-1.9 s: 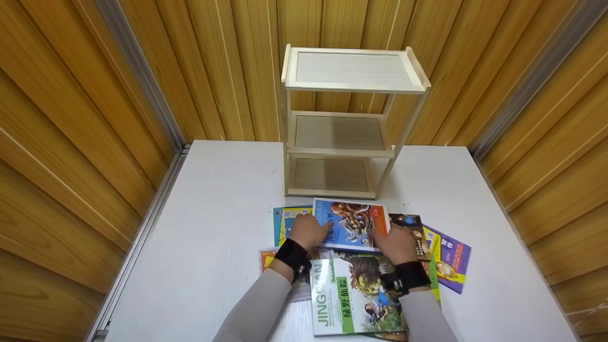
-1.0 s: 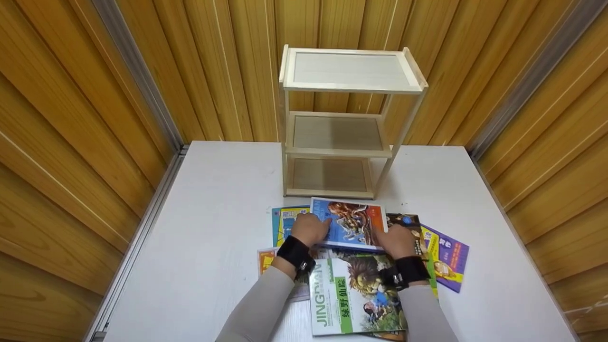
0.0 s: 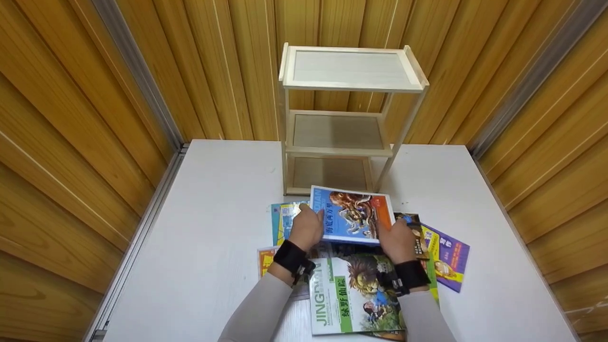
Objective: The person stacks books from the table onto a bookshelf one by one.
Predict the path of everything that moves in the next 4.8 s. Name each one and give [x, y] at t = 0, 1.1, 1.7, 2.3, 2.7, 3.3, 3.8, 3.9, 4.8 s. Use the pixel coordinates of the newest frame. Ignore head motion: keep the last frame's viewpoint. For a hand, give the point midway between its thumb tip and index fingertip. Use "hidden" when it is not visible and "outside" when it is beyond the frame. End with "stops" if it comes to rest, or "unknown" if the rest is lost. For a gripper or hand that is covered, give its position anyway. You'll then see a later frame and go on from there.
blue and orange illustrated book: [351, 215] [345, 214] [345, 208] [346, 188] [348, 168] [346, 152] stops
left hand: [318, 212] [311, 211] [310, 207] [310, 190] [311, 168] [309, 151] [308, 144] [308, 144] [305, 152]
right hand: [392, 227] [384, 225] [386, 219] [392, 198] [391, 180] [390, 162] [391, 157] [391, 155] [397, 159]

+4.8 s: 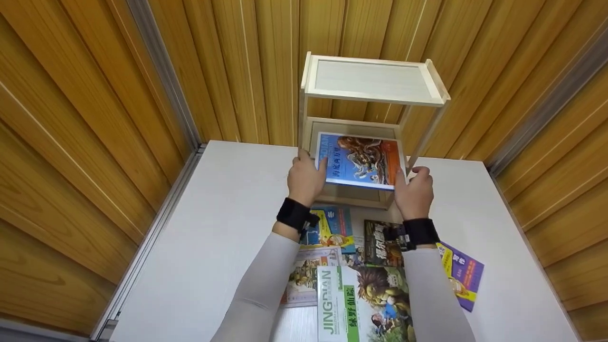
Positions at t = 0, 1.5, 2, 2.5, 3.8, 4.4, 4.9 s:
blue and orange illustrated book: [359, 160] [359, 160] [359, 149] [359, 143] stops
left hand: [320, 159] [342, 196] [344, 181] [343, 171] [334, 211] [323, 234] [322, 240]
right hand: [413, 172] [386, 199] [385, 186] [384, 180] [372, 212] [374, 246] [373, 249]

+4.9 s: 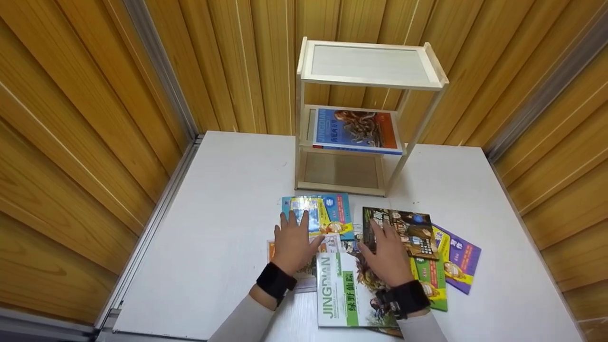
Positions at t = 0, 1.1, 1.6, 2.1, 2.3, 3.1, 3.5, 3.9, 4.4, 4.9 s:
green and white book with lion cover: [363, 289] [363, 289] [364, 288] [364, 289] [364, 289] [364, 288] [364, 288] [364, 283] [363, 275] [361, 262]
left hand: [321, 226] [329, 268] [329, 266] [329, 270] [330, 274] [330, 284] [331, 285] [330, 281] [322, 270] [326, 260]
right hand: [372, 234] [379, 268] [407, 275] [406, 279] [405, 279] [405, 282] [406, 283] [408, 284] [406, 281] [404, 271]

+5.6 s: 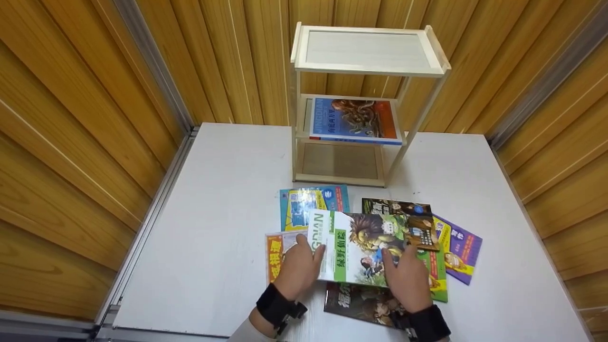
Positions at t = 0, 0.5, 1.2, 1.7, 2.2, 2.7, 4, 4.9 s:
green and white book with lion cover: [358, 248] [357, 237] [350, 196] [346, 183] [345, 173] [344, 176] [344, 177] [340, 162]
left hand: [320, 245] [322, 238] [318, 195] [318, 182] [318, 173] [321, 178] [336, 213] [332, 193]
right hand: [399, 252] [400, 239] [388, 200] [384, 188] [379, 184] [380, 181] [368, 217] [369, 193]

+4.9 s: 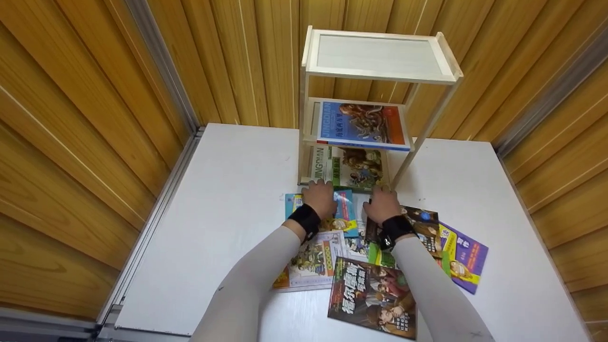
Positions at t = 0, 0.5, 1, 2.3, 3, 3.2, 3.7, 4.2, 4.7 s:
left hand: [338, 197] [338, 193] [341, 203] [328, 233] [345, 229] [362, 225] [372, 226] [380, 237] [379, 233]
right hand: [375, 198] [375, 198] [383, 201] [393, 241] [423, 241] [444, 242] [448, 248] [439, 256] [436, 254]

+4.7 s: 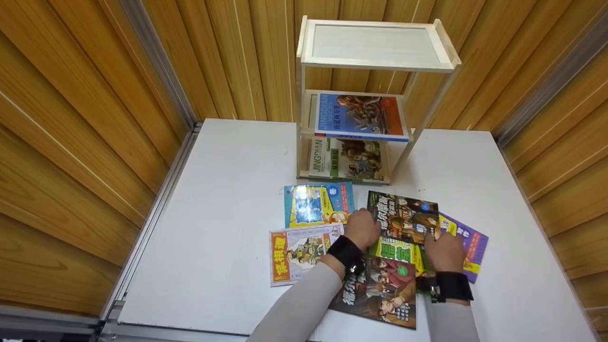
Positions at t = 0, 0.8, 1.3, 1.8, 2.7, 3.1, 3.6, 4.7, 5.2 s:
dark detective book with blue seal: [403, 219] [404, 218] [406, 214] [398, 208] [396, 207] [395, 206] [392, 205] [351, 182] [348, 175]
left hand: [378, 225] [376, 221] [372, 216] [370, 213] [366, 209] [366, 208] [361, 208] [329, 189] [325, 179]
right hand: [436, 244] [441, 242] [444, 235] [439, 228] [433, 227] [434, 226] [430, 223] [386, 198] [385, 187]

